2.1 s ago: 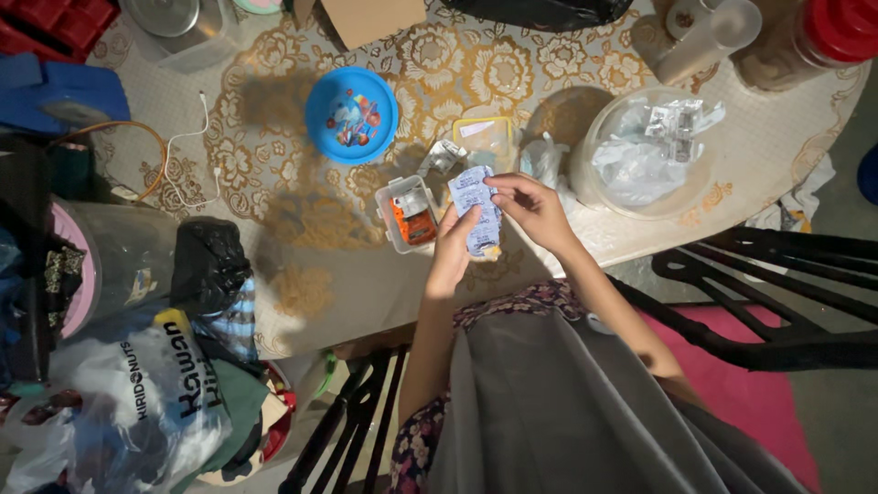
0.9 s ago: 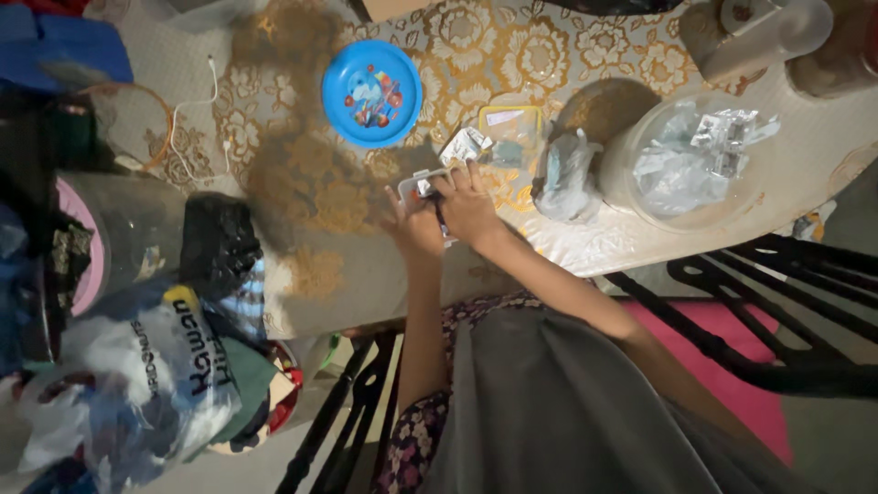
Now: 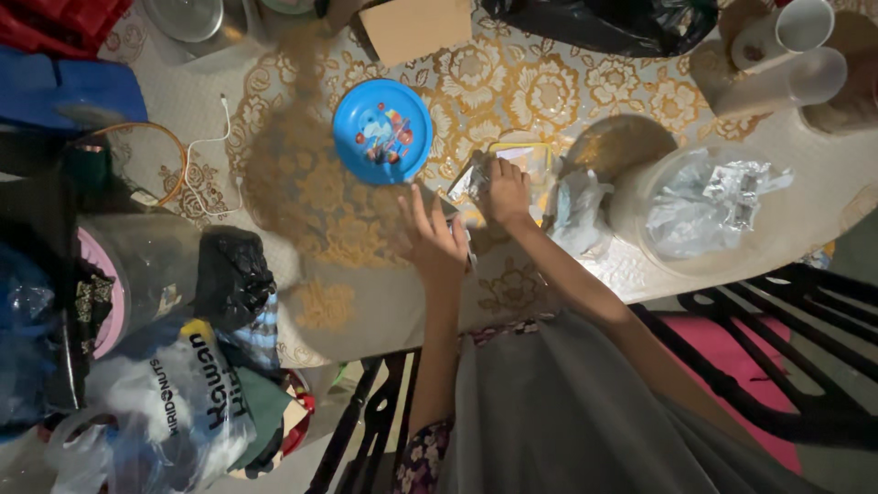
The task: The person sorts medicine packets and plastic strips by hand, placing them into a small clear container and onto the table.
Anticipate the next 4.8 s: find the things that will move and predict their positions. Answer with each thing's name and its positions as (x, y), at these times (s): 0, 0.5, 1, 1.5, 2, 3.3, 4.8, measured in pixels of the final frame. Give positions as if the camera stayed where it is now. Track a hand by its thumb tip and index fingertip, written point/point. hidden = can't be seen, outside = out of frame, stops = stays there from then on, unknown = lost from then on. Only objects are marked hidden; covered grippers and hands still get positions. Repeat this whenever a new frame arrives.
small clear plastic container: (453, 236) (451, 235) (431, 245) (431, 245) (434, 245) stops
blue-printed medicine strip: (454, 226) (452, 229) (446, 291) (446, 291) hidden hidden hidden
crumpled silver blister strip: (471, 177) (471, 176) (451, 227) (437, 261) (445, 254) (434, 257) hidden
white medicine packet with yellow label: (518, 195) (518, 195) (518, 195) (518, 195) (518, 195) (517, 202) (445, 250)
left hand: (458, 217)/(435, 195) (456, 224)/(437, 206) (433, 246)/(436, 231) (424, 267)/(420, 254) (448, 259)/(447, 243) (508, 245)/(498, 225) (523, 216)/(523, 188)
right hand: (481, 190)/(491, 156) (477, 190)/(483, 164) (472, 247)/(474, 245) (451, 288)/(449, 279) (465, 270)/(463, 261) (535, 214)/(534, 204) (521, 192)/(519, 179)

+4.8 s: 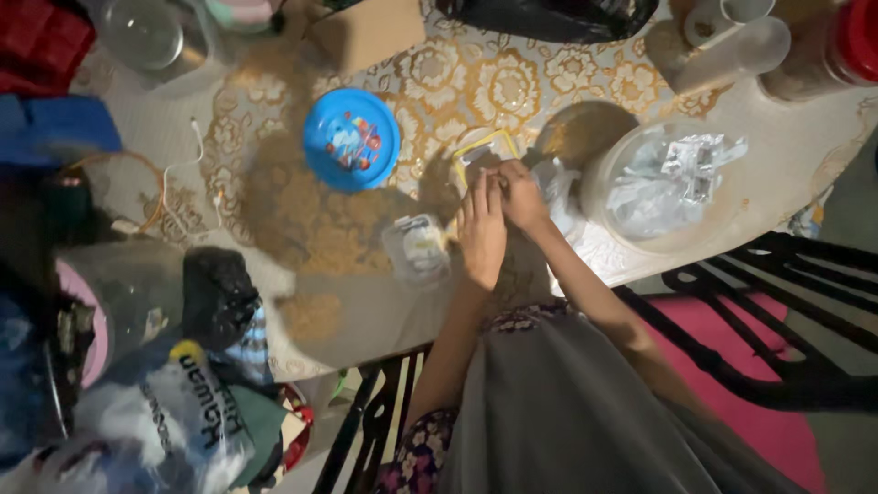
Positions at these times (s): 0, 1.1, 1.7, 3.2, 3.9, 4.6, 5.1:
small pink and white sachet: (479, 154) (497, 179) (508, 222) (508, 241) (507, 243) (507, 243) (401, 237)
left hand: (495, 205)/(492, 177) (491, 198)/(484, 169) (505, 241)/(504, 222) (499, 250)/(501, 234) (496, 252)/(499, 235) (497, 252)/(499, 236) (401, 256)/(395, 245)
right hand: (493, 184)/(490, 171) (503, 186)/(502, 179) (511, 201)/(498, 211) (505, 222)/(511, 220) (501, 224)/(509, 220) (502, 225)/(508, 220) (449, 249)/(440, 230)

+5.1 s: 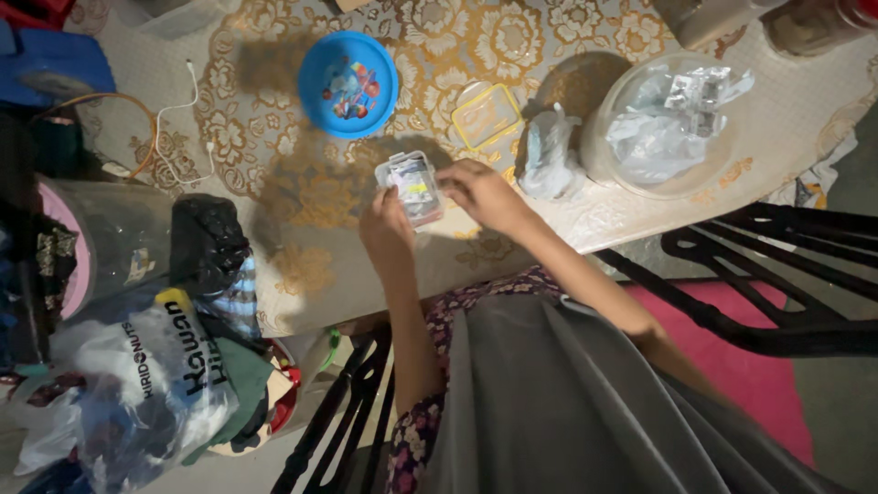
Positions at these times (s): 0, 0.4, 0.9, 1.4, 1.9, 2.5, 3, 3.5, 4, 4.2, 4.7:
small clear plastic container: (412, 189) (402, 184) (430, 190) stops
small pink and white sachet: (398, 180) (364, 184) (322, 190) (281, 195) stops
small white plastic bag: (550, 151) (550, 151) (567, 145) (526, 144) (519, 188) (505, 188) (504, 194) (492, 173) (491, 175) (490, 172) (481, 162)
left hand: (397, 201)/(391, 190) (399, 213)/(397, 207) (476, 199)/(479, 180) (526, 188)/(524, 163) (493, 185)/(492, 168) (505, 205)/(492, 187) (494, 197)/(486, 185) (463, 195)/(459, 190) (456, 191)/(454, 185) (457, 197)/(457, 189) (443, 198)/(436, 184)
right hand: (446, 195)/(438, 175) (420, 212)/(425, 208) (512, 173)/(515, 156) (531, 164)/(536, 153) (520, 170)/(517, 165) (523, 164)/(515, 166) (528, 167)/(519, 165) (533, 166)/(530, 159) (533, 165)/(529, 157) (541, 167)/(535, 158) (471, 197)/(461, 186)

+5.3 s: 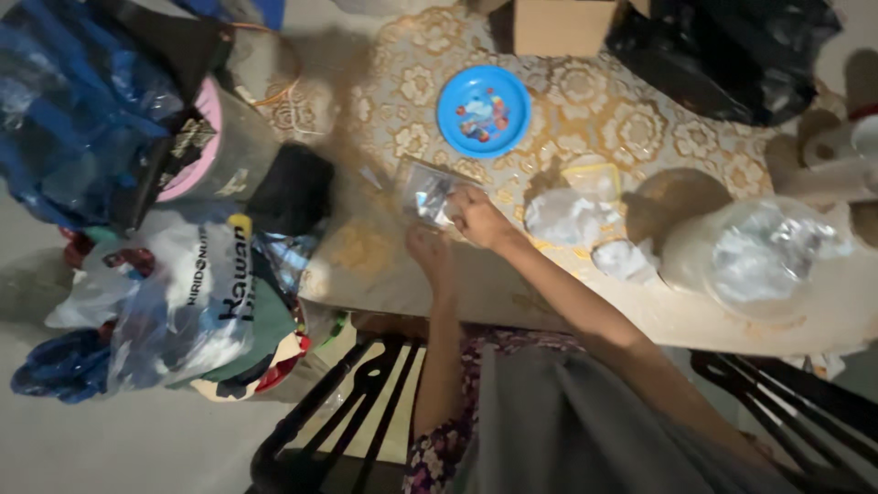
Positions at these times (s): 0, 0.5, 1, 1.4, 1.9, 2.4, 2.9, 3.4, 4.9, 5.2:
small clear plastic container: (436, 196) (432, 195) (497, 165) (515, 178) (517, 190) (539, 195) stops
small pink and white sachet: (370, 178) (370, 178) (370, 178) (370, 178) (370, 178) (370, 178) hidden hidden (674, 250) (690, 267)
left hand: (444, 227)/(418, 216) (436, 209)/(408, 204) (479, 194)/(465, 177) (487, 200)/(479, 184) (456, 212)/(447, 198) (376, 184)/(367, 177) (365, 179)/(355, 165) (368, 170)/(355, 160) (665, 274)/(675, 245) (685, 284)/(691, 258)
right hand: (457, 218)/(449, 196) (439, 198)/(455, 176) (534, 182)/(533, 175) (552, 192)/(544, 191) (502, 198)/(528, 175) (375, 187)/(368, 170) (373, 178)/(362, 163) (374, 173)/(371, 161) (660, 248)/(667, 241) (683, 263)/(691, 256)

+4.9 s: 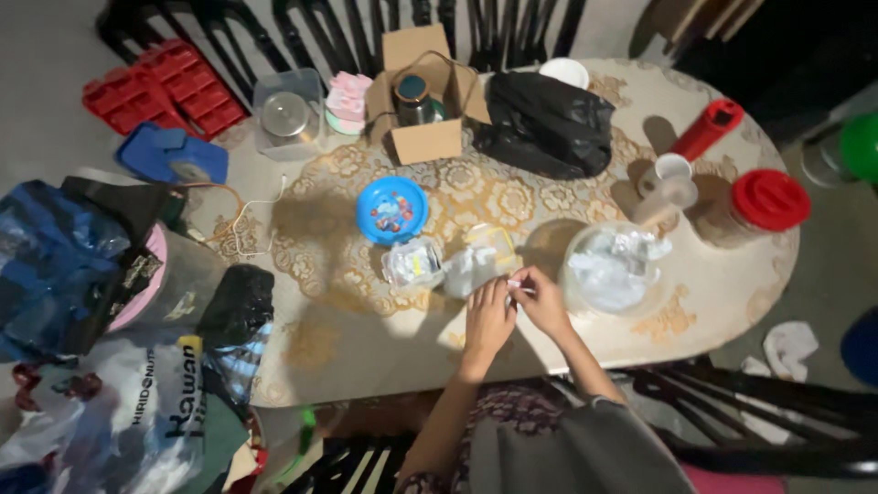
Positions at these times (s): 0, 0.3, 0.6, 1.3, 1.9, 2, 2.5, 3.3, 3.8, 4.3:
small clear plastic container: (413, 263) (413, 263) (413, 263) (413, 263) (426, 279) stops
small pink and white sachet: (514, 283) (528, 292) (529, 306) (491, 289) (426, 273) stops
small white plastic bag: (471, 269) (471, 269) (471, 269) (471, 269) (471, 269) (471, 269) (486, 290) (484, 291) (496, 301) (492, 296)
left hand: (516, 303)/(510, 278) (534, 307)/(527, 285) (530, 317)/(515, 285) (471, 310)/(471, 293) (419, 294)/(413, 281) (443, 296)/(436, 280) (493, 286)/(492, 282) (493, 315)/(490, 308) (475, 315)/(464, 305) (488, 320)/(487, 309)
right hand: (510, 286)/(513, 279) (527, 291)/(530, 284) (529, 307)/(535, 301) (492, 290)/(497, 281) (463, 287)/(453, 272) (491, 276)/(487, 266) (503, 300)/(501, 274) (499, 310)/(498, 298) (514, 323)/(527, 297) (493, 316)/(491, 308)

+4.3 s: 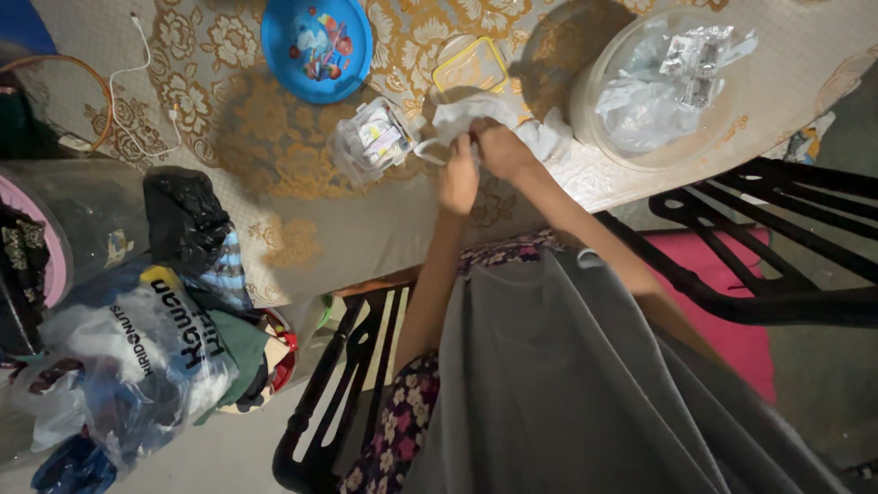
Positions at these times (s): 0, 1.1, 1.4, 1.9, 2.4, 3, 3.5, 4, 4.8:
small white plastic bag: (472, 118) (469, 128) (469, 124) (472, 125) (488, 163) (488, 163) (488, 163) (488, 163) (478, 111)
flat silver blister strip: hidden hidden hidden (476, 131) (481, 111) (482, 134) (467, 121) (467, 124) (460, 139)
left hand: (470, 149)/(467, 135) (450, 142)/(441, 137) (454, 148)/(448, 136) (462, 169)/(452, 145) (477, 138)/(469, 131) (471, 142)/(470, 126) (462, 134)/(455, 126) (461, 139)/(455, 131) (460, 147)/(452, 134)
right hand: (475, 144)/(472, 132) (490, 134)/(480, 121) (487, 133)/(478, 123) (485, 127)/(477, 123) (491, 123)/(485, 123) (493, 125)/(487, 122) (499, 115)/(494, 102) (499, 121)/(497, 114) (487, 126)/(484, 109)

